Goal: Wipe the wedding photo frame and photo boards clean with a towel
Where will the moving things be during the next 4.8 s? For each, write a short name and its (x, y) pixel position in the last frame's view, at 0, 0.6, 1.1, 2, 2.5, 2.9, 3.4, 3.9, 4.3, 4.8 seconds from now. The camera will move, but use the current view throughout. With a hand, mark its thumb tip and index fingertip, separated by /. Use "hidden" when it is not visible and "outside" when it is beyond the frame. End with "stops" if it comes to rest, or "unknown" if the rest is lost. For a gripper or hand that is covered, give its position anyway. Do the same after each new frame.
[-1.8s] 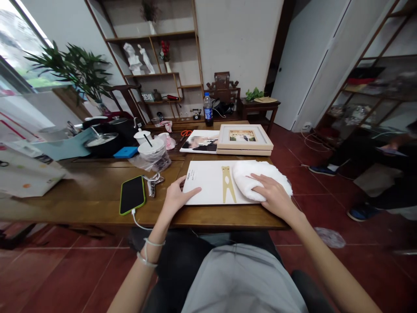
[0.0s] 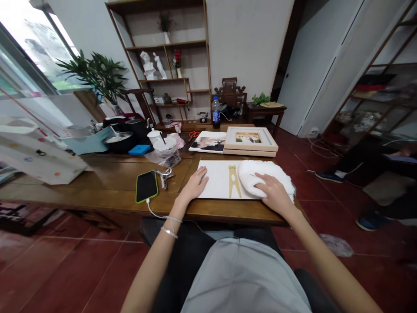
white fluffy towel: (265, 179) (264, 178) (264, 178) (260, 158) (264, 185) (257, 167) (264, 186) (254, 163) (248, 188) (237, 164)
right hand: (268, 194)/(254, 189) (268, 194)/(253, 188) (268, 194)/(254, 188) (264, 174)/(251, 169) (266, 206)/(251, 198) (251, 180)/(245, 174) (266, 205)/(252, 198) (242, 168)/(239, 163) (250, 210)/(235, 204) (227, 167)/(224, 163)

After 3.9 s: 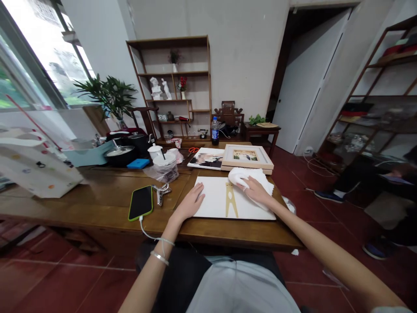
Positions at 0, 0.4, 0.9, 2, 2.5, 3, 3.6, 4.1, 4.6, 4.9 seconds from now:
white fluffy towel: (250, 181) (244, 207) (234, 181) (220, 191) (222, 193) (219, 211) (211, 170) (235, 181) stops
right hand: (238, 185)/(235, 181) (245, 231)/(230, 224) (223, 185)/(220, 180) (211, 210)/(206, 202) (213, 209)/(207, 199) (212, 236)/(203, 227) (213, 181)/(201, 178) (239, 187)/(227, 181) (242, 186)/(230, 179) (241, 190)/(228, 184)

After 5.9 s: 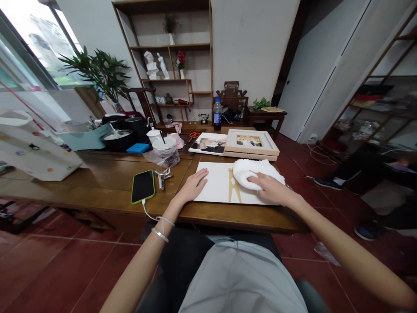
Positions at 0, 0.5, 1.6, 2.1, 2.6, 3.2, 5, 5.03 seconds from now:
white fluffy towel: (257, 175) (258, 185) (246, 194) (238, 168) (239, 191) (228, 167) (256, 167) (255, 167)
right hand: (263, 190)/(247, 183) (263, 205)/(244, 198) (250, 214)/(232, 208) (229, 173)/(222, 169) (240, 212)/(225, 206) (218, 177)/(213, 172) (241, 159)/(245, 164) (240, 159)/(243, 164)

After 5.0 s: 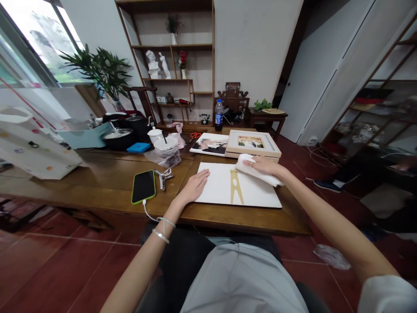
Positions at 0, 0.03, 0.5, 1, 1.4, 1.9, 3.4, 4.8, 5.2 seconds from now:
white fluffy towel: (259, 169) (258, 169) (233, 170) (274, 179) (259, 172) (267, 188) (266, 184) (245, 170) (245, 200)
right hand: (244, 160)/(247, 165) (242, 160)/(245, 165) (222, 168)/(221, 170) (267, 173)/(265, 177) (251, 171)/(248, 171) (274, 207)/(257, 205) (264, 193)/(251, 186) (244, 183)/(232, 179) (253, 219)/(237, 217)

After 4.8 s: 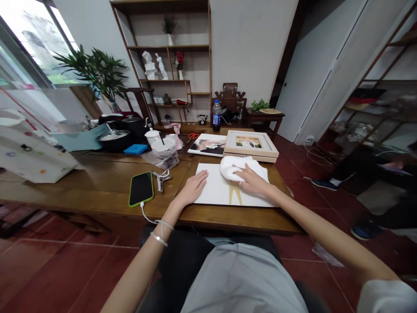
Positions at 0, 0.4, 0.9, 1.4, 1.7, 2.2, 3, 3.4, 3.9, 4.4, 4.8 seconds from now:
white fluffy towel: (243, 170) (243, 200) (235, 170) (236, 199) (234, 177) (220, 186) (253, 168) (262, 191) (262, 174) (263, 184) (262, 186)
right hand: (242, 183)/(230, 179) (251, 219)/(236, 217) (227, 169)/(221, 166) (239, 218)/(222, 216) (233, 186)/(222, 183) (215, 203)/(208, 201) (256, 180)/(245, 176) (276, 208)/(260, 210) (265, 185)/(253, 180) (266, 201)/(250, 196) (259, 193)/(248, 189)

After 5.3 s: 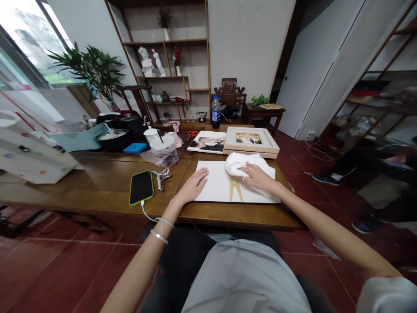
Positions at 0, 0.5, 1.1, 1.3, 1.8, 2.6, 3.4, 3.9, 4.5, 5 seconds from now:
white fluffy towel: (250, 169) (251, 186) (236, 167) (236, 186) (232, 171) (231, 196) (226, 195) (245, 169) (238, 163) (267, 170)
right hand: (244, 178)/(235, 176) (249, 196)/(239, 196) (228, 177)/(222, 174) (233, 202)/(223, 198) (225, 177)/(219, 174) (236, 212)/(226, 216) (231, 213)/(221, 219) (244, 171)/(240, 173) (235, 164)/(228, 165) (264, 168)/(257, 168)

